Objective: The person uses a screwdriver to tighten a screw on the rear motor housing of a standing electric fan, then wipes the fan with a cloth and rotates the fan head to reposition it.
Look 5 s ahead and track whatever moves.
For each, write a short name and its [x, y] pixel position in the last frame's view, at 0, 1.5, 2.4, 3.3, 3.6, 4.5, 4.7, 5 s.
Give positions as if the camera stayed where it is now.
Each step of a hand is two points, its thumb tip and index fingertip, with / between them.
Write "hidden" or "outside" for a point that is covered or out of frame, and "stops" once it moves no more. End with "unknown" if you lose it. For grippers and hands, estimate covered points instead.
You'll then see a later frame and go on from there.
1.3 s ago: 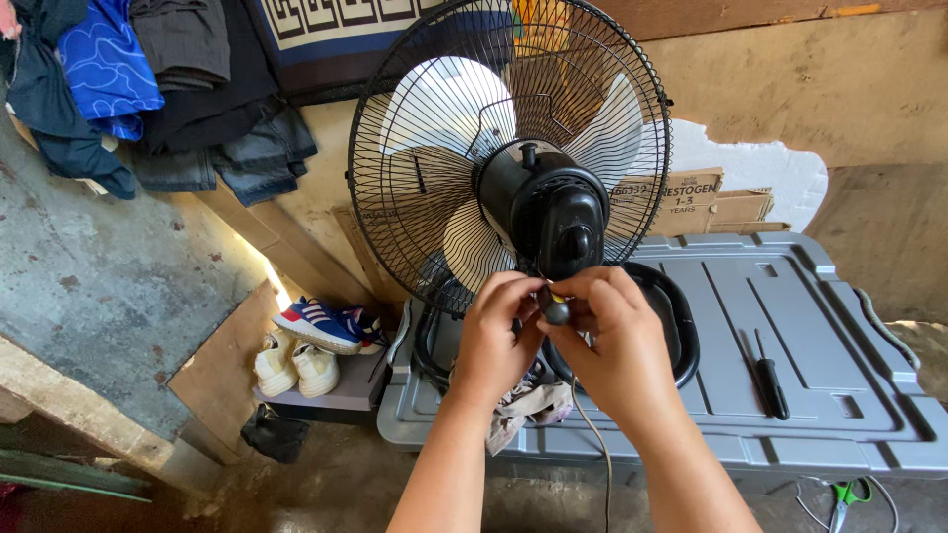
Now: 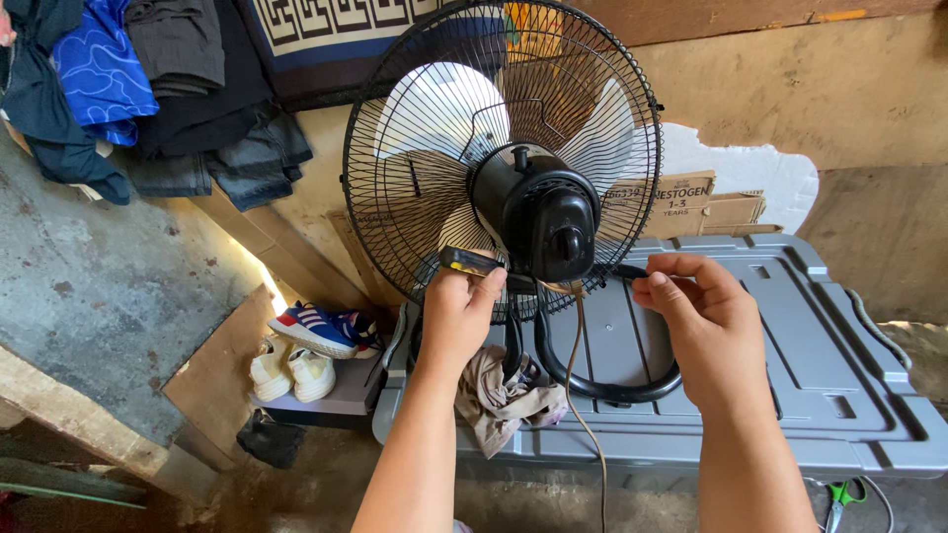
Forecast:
yellow and black screwdriver: [483, 268] [470, 274] [460, 270] [565, 367] [591, 369] [604, 367] stops
left hand: [500, 272]/[489, 260] [479, 268]/[481, 266] [479, 267]/[479, 266] [582, 346]/[564, 328] [592, 356]/[586, 335] [588, 354]/[592, 336] stops
right hand: [657, 279]/[651, 264] [632, 294]/[624, 291] [548, 317]/[542, 301] [563, 303]/[547, 303] [567, 306]/[548, 305] [579, 312]/[557, 306] [572, 310]/[550, 299] [570, 302]/[548, 293]

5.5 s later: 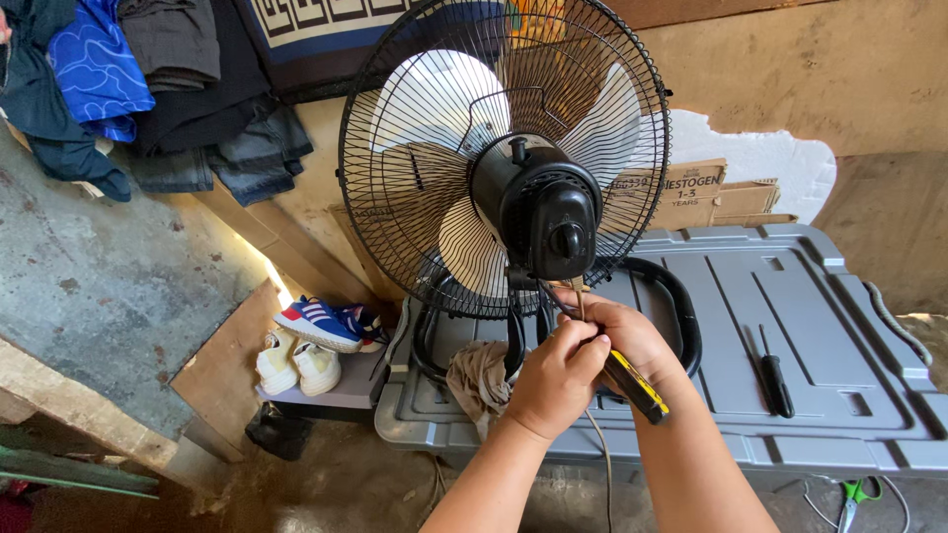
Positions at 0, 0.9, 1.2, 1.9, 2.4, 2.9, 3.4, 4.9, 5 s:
yellow and black screwdriver: [618, 370] [624, 343] [613, 336] [615, 325] [616, 335] [610, 328] [613, 334] [553, 341] [551, 342]
left hand: [599, 354]/[606, 340] [605, 340]/[610, 322] [522, 294]/[511, 284] [510, 276]/[509, 267] [510, 276]/[512, 266] [514, 277]/[515, 268] [512, 279]/[500, 270] [511, 306]/[509, 287] [512, 306]/[510, 287]
right hand: [571, 296]/[552, 291] [618, 358]/[609, 337] [609, 350]/[607, 338] [618, 340]/[610, 323] [611, 345]/[608, 338] [598, 337]/[597, 326] [607, 345]/[612, 341] [549, 375]/[560, 368] [550, 378]/[557, 369]

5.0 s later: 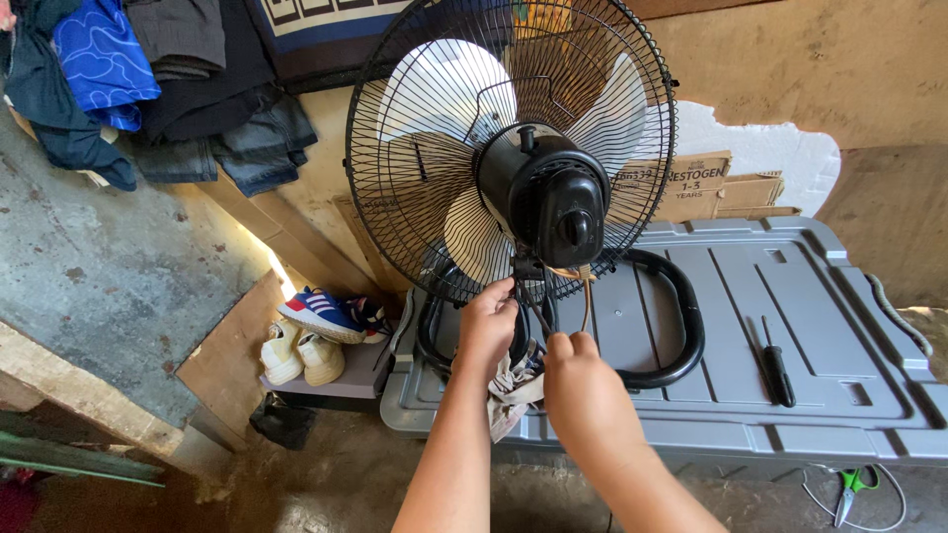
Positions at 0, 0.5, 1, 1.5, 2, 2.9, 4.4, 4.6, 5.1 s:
yellow and black screwdriver: [555, 332] [595, 337] [580, 336] [476, 274] [499, 265] [445, 266] [442, 285] [439, 284] [461, 305]
beige cloth rag: [511, 394] [511, 394] [511, 394] [511, 394] [511, 394] [511, 394] [503, 368] [514, 360] [519, 346]
left hand: [515, 298]/[513, 279] [517, 287]/[516, 277] [561, 337]/[575, 301] [500, 271]/[493, 259] [527, 267]/[507, 251] [471, 258]/[464, 256] [458, 276]/[460, 273] [461, 279]/[460, 276] [485, 298]/[477, 289]
right hand: [554, 367]/[561, 358] [598, 348]/[598, 333] [561, 330]/[572, 315] [591, 294]/[592, 272] [582, 279]/[583, 266] [582, 282]/[580, 274] [542, 330]/[541, 330] [559, 296]/[553, 308] [534, 307]/[534, 297]

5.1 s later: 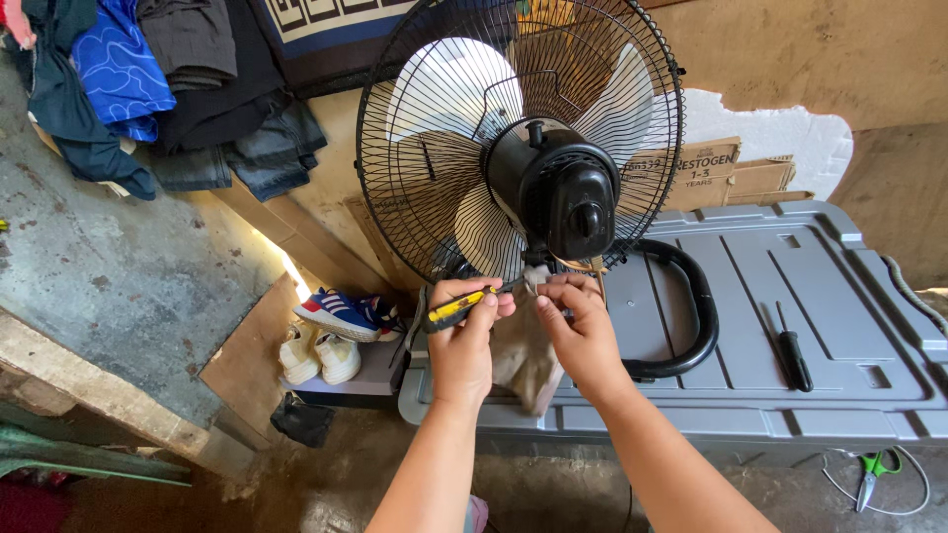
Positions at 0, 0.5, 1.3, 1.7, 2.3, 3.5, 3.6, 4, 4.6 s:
yellow and black screwdriver: [467, 303] [506, 309] [583, 316] [474, 283] [481, 245] [507, 293] [479, 286] [464, 280] [447, 294]
beige cloth rag: [524, 343] [542, 346] [498, 328] [535, 340] [531, 340] [549, 351] [545, 348] [539, 346] [530, 341]
left hand: [491, 296]/[482, 288] [535, 298]/[521, 285] [590, 304]/[585, 298] [501, 265]/[496, 264] [505, 231]/[510, 249] [529, 274]/[519, 277] [499, 265]/[500, 269] [481, 255]/[487, 264] [470, 264]/[471, 278]
right hand: [540, 304]/[540, 294] [559, 297]/[567, 278] [543, 326]/[550, 300] [546, 313]/[560, 280] [548, 320]/[560, 280] [546, 296]/[545, 291] [548, 293]/[541, 289] stops

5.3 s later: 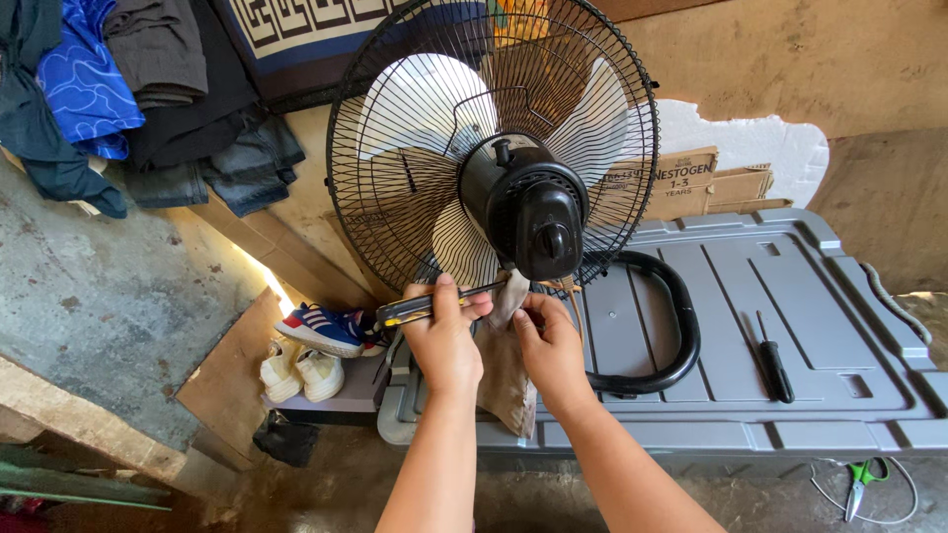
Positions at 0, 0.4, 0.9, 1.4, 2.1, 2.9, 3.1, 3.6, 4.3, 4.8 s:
yellow and black screwdriver: [424, 306] [529, 319] [433, 282] [461, 306] [471, 308] [567, 379] [569, 374] [574, 368] [453, 325] [420, 327]
beige cloth rag: [504, 358] [527, 402] [508, 356] [512, 368] [521, 366] [484, 354] [484, 355] [485, 356] [520, 360] [505, 369]
left hand: [444, 277]/[447, 290] [546, 293]/[524, 301] [454, 256]/[458, 275] [486, 282]/[484, 297] [500, 282]/[491, 296] [588, 348]/[570, 339] [587, 344]/[570, 336] [593, 336]/[577, 331] [481, 295]/[477, 302] [451, 297]/[450, 302]
right hand: [518, 314]/[520, 304] [529, 316]/[527, 309] [530, 320]/[535, 295] [532, 312]/[531, 295] [548, 304]/[542, 320] [549, 303]/[540, 312] [547, 302]/[540, 312] [549, 310]/[538, 309] [542, 301]/[531, 302] [522, 309]/[515, 301]

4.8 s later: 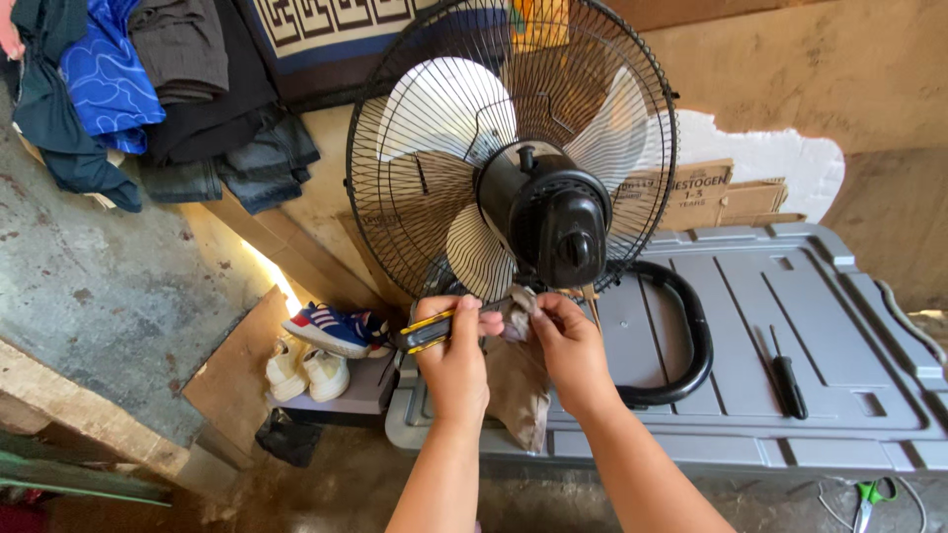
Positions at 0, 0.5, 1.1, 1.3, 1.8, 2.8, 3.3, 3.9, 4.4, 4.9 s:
yellow and black screwdriver: [436, 329] [414, 334] [476, 369] hidden hidden hidden hidden [438, 357] stops
beige cloth rag: [517, 373] [512, 381] [498, 375] [503, 371] [487, 347] [486, 310] [487, 300] [490, 325] [492, 337] [520, 369]
left hand: [468, 299]/[466, 304] [442, 327]/[435, 323] [463, 369]/[471, 344] [474, 349]/[476, 358] [475, 313]/[488, 309] [444, 273]/[455, 268] [445, 263]/[456, 257] [538, 277]/[523, 267] [513, 280]/[527, 283] [478, 314]/[505, 325]
right hand: [536, 313]/[529, 305] [563, 331]/[555, 323] [528, 339]/[511, 325] [524, 342]/[506, 327] [499, 362]/[491, 356] [542, 321]/[555, 286] [552, 326]/[564, 281] [543, 328]/[567, 285] [557, 327]/[563, 285] [550, 322]/[557, 289]

